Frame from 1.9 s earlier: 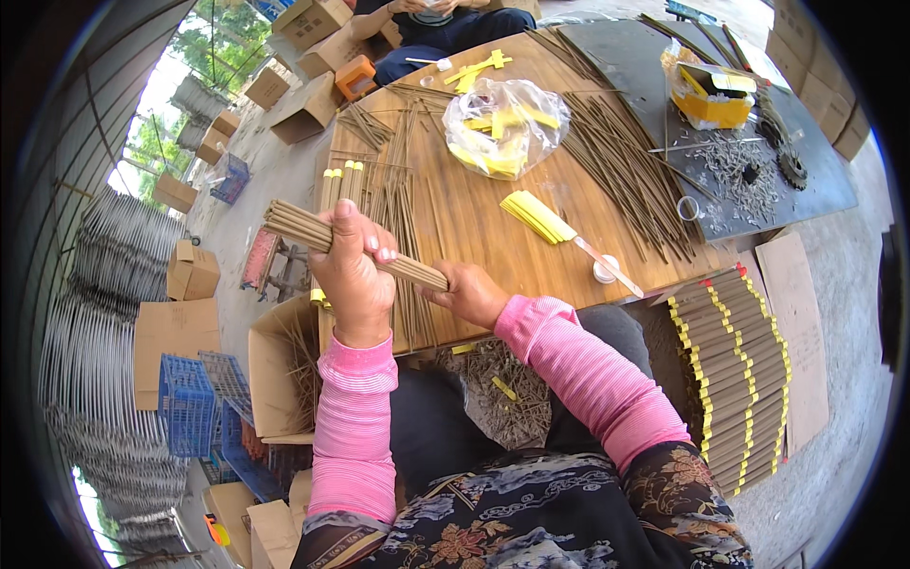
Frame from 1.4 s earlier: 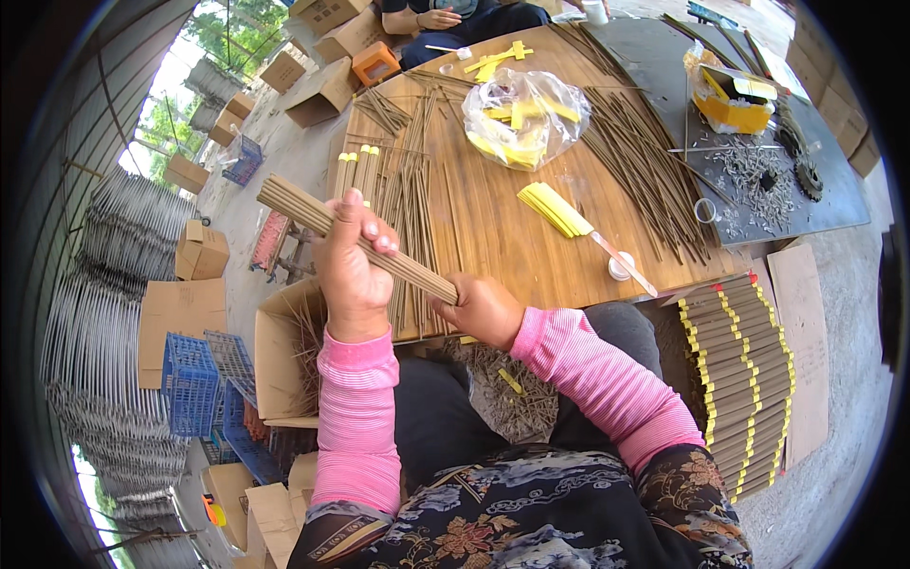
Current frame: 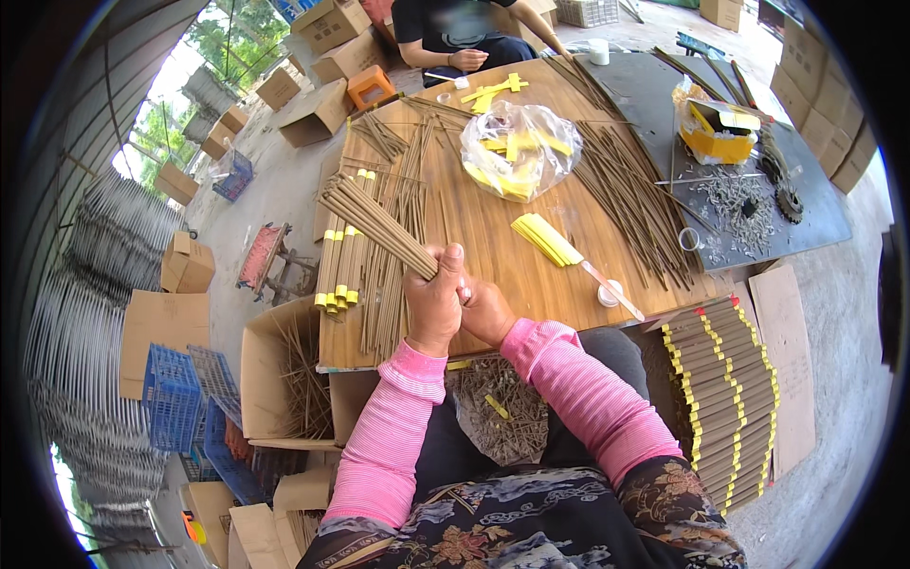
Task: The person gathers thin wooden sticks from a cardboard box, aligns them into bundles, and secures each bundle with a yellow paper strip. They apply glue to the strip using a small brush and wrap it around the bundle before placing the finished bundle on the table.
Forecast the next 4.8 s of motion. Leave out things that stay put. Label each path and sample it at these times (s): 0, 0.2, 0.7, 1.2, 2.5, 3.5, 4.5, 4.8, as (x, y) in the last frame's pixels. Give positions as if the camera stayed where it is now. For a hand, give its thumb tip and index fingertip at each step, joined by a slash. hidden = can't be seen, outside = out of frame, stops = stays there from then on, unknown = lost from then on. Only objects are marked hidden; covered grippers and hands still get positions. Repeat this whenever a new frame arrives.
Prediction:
bundle of thin wooden sticks: (405, 248) (384, 249) (373, 251) (358, 296) (537, 377) (546, 402) (504, 449) (493, 472)
left hand: (454, 244)/(452, 266) (437, 246)/(436, 271) (411, 255)/(416, 277) (415, 336)/(416, 338) (494, 432)/(480, 414) (506, 457)/(502, 436) (454, 476)/(481, 479) (456, 489)/(479, 501)
right hand: (440, 302)/(444, 288) (441, 306)/(446, 295) (440, 337)/(449, 334) (456, 427)/(454, 386) (485, 385)/(503, 418) (484, 434)/(510, 454) (499, 414)/(520, 441) (492, 423)/(508, 452)

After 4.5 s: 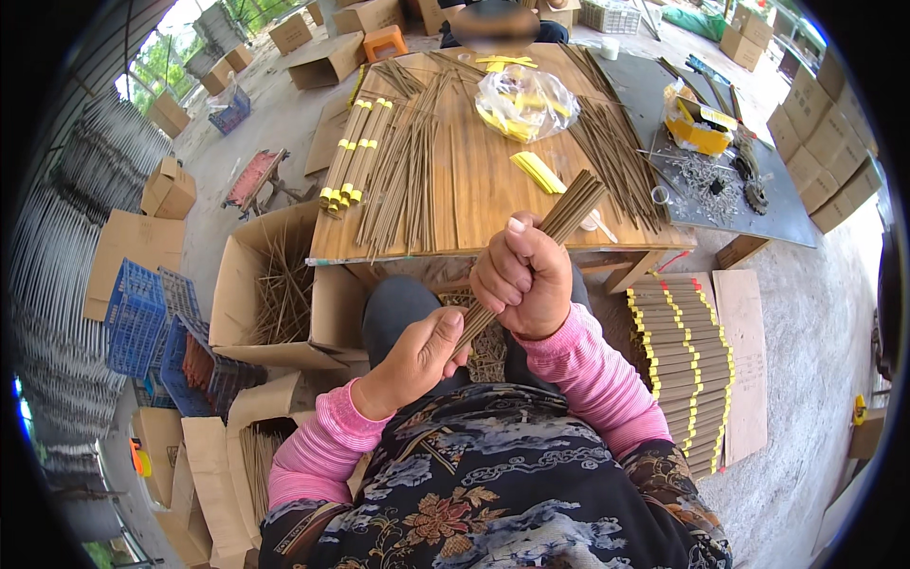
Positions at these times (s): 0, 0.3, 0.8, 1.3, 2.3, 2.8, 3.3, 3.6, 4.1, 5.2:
bundle of thin wooden sticks: (509, 277) (497, 300) (496, 302) (488, 294) (438, 253) (433, 253) (435, 253) (433, 253) (433, 253) (427, 263)
stack of yellow paper strips: (537, 172) (537, 172) (537, 172) (537, 172) (535, 184) (490, 118) (490, 118) (490, 118) (516, 169) (522, 177)
left hand: (456, 314)/(474, 336) (456, 328)/(471, 359) (447, 340)/(478, 364) (449, 335)/(465, 362) (408, 285)/(430, 309) (405, 284)/(427, 308) (410, 282)/(429, 307) (407, 285)/(428, 309) (404, 287)/(426, 309) (400, 301)/(425, 323)
right hand: (516, 223)/(529, 255) (508, 233)/(520, 259) (501, 246)/(513, 267) (497, 217)/(509, 243) (540, 185)/(549, 178) (498, 242)/(459, 239) (516, 278)/(473, 270) (478, 194)/(482, 202) (535, 188)/(537, 188) (513, 206)/(514, 201)

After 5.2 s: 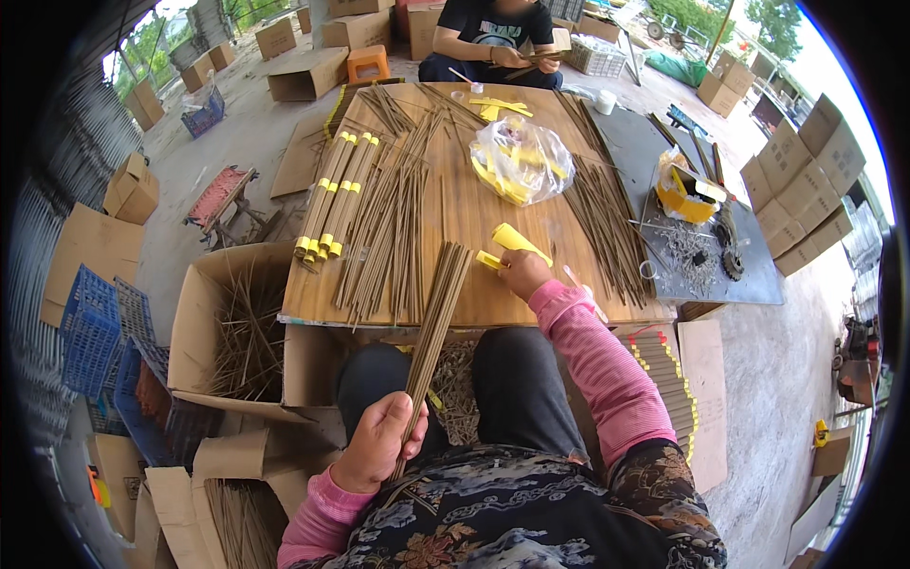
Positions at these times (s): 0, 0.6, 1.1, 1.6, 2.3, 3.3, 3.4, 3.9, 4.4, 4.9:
bundle of thin wooden sticks: (428, 353) (424, 363) (434, 378) (438, 379) (452, 385) (457, 386) (457, 386) (456, 382) (478, 390) (494, 410)
yellow paper strip: (489, 260) (440, 403) (438, 426) (471, 438) (467, 444) (443, 423) (443, 424) (435, 408) (430, 421) (445, 435)
left hand: (401, 396)/(424, 414) (400, 399)/(422, 385) (413, 413)/(430, 432) (417, 415)/(435, 431) (433, 427)/(450, 406) (426, 422)/(454, 435) (427, 423)/(455, 436) (434, 426)/(449, 404) (451, 441)/(456, 401) (462, 452)/(421, 387)
right hand: (501, 272)/(502, 266) (452, 413)/(451, 408) (451, 440)/(451, 418) (459, 426)/(460, 423) (443, 428)/(462, 428) (450, 434)/(463, 426) (449, 432)/(465, 423) (455, 431)/(459, 423) (470, 443)/(454, 435) (487, 456)/(449, 427)

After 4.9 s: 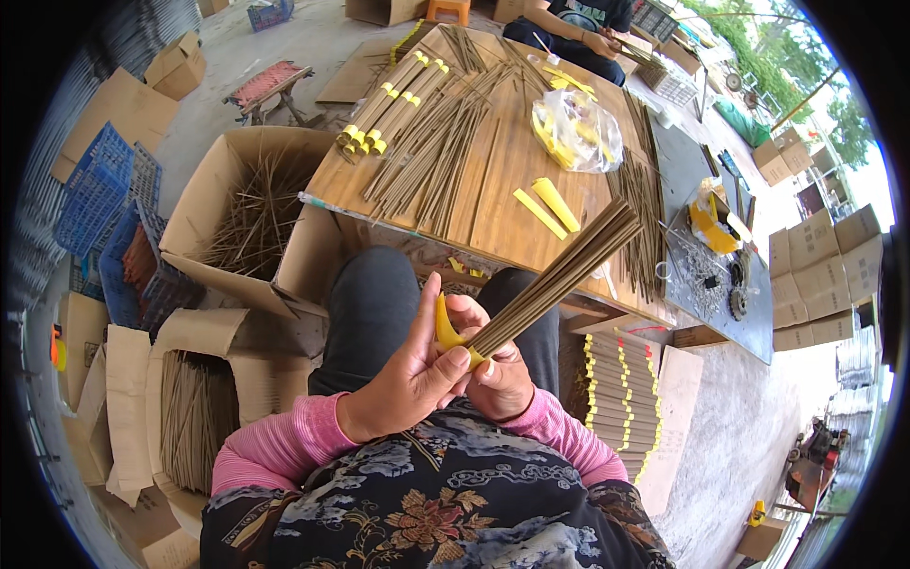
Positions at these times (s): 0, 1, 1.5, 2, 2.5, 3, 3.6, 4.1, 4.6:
bundle of thin wooden sticks: (509, 321) (516, 326) (527, 323) (516, 311) (508, 295) (506, 292) (506, 292) (525, 288) (535, 286)
yellow paper strip: (451, 334) (455, 336) (465, 354) (475, 345) (478, 325) (469, 319) (464, 324) (470, 335) (480, 328)
left hand: (466, 353)/(439, 280) (476, 353)/(478, 356) (479, 356)/(489, 315) (461, 339)/(484, 298) (456, 323)/(476, 282) (459, 334)/(477, 287) (466, 334)/(482, 323) (471, 337)/(482, 332) (481, 329)/(486, 326)
right hand: (488, 369)/(457, 327) (484, 343)/(489, 326) (488, 333)/(494, 318) (492, 316)/(491, 313) (475, 322)/(483, 295) (476, 330)/(477, 296) (475, 340)/(492, 296) (556, 244)/(539, 268) (554, 230)/(546, 262)

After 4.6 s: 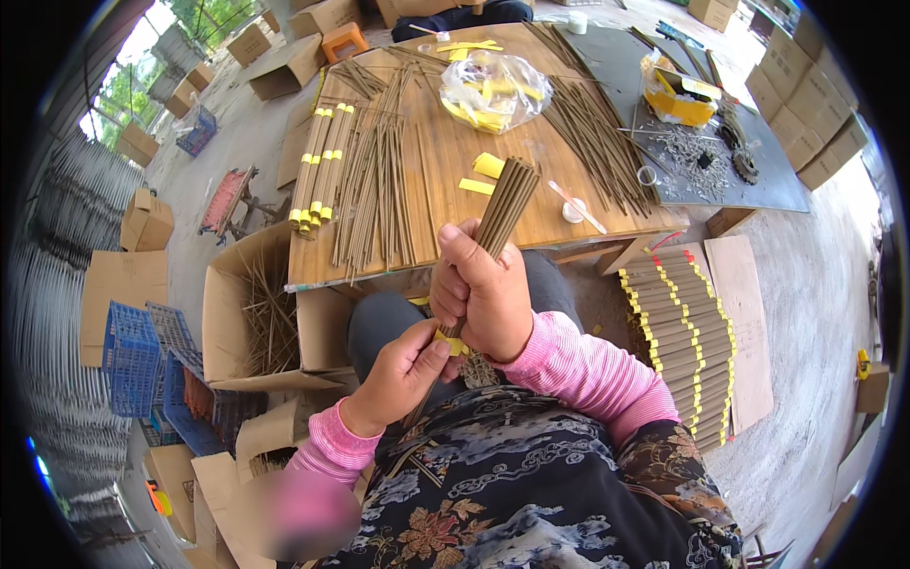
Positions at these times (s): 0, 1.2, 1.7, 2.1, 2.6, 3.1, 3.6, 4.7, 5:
bundle of thin wooden sticks: (472, 284) (397, 212) (376, 225) (356, 235) (349, 240) (345, 241) (350, 241) (350, 245) (358, 244)
yellow paper strip: (451, 343) (412, 250) (390, 258) (373, 268) (369, 283) (368, 287) (372, 291) stops
flat wooden glue applicator: (577, 206) (541, 222) (437, 283) (407, 290) (418, 297) (417, 303) (421, 304) stops
left hand: (447, 345)/(460, 336) (394, 249)/(429, 243) (366, 260)/(408, 248) (355, 274)/(392, 258) (344, 286)/(389, 267) (340, 291)/(385, 272) (347, 291)/(394, 277) (343, 288)/(393, 275) (351, 291)/(401, 280)
right hand: (446, 229)/(460, 261) (573, 247)/(561, 241) (482, 316)/(468, 292) (464, 321)/(447, 293) (471, 323)/(453, 304) (471, 321)/(455, 306) (473, 316)/(460, 307) (483, 318)/(467, 303) (480, 311)/(468, 300)

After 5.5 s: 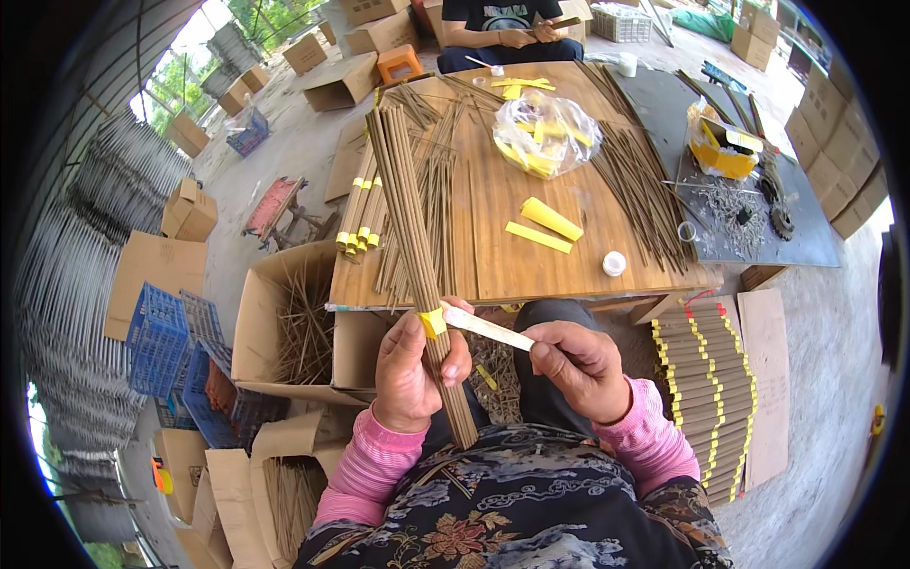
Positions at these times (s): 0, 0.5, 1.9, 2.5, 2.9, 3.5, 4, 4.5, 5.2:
bundle of thin wooden sticks: (422, 280) (467, 279) (441, 274) (422, 260) (429, 263) (424, 329) (410, 333) (416, 352) (423, 351)
yellow paper strip: (432, 323) (473, 330) (448, 310) (441, 295) (460, 301) hidden hidden hidden hidden
flat wooden glue applicator: (491, 330) (492, 273) (511, 250) (608, 252) (614, 262) stops
left hand: (409, 311)/(462, 309) (458, 334)/(493, 318) (425, 306)/(472, 301) (423, 298)/(447, 276) (443, 306)/(451, 269) (378, 296)/(383, 262) (338, 252)/(351, 240) (332, 273)/(359, 230) (423, 317)/(432, 319)
right hand: (537, 347)/(527, 337) (465, 345)/(502, 308) (522, 297)/(527, 280) (620, 277)/(620, 263) (521, 335)/(517, 283) (430, 377)/(437, 340) (428, 381)/(446, 375) (418, 377)/(427, 364) (435, 375)/(423, 343)

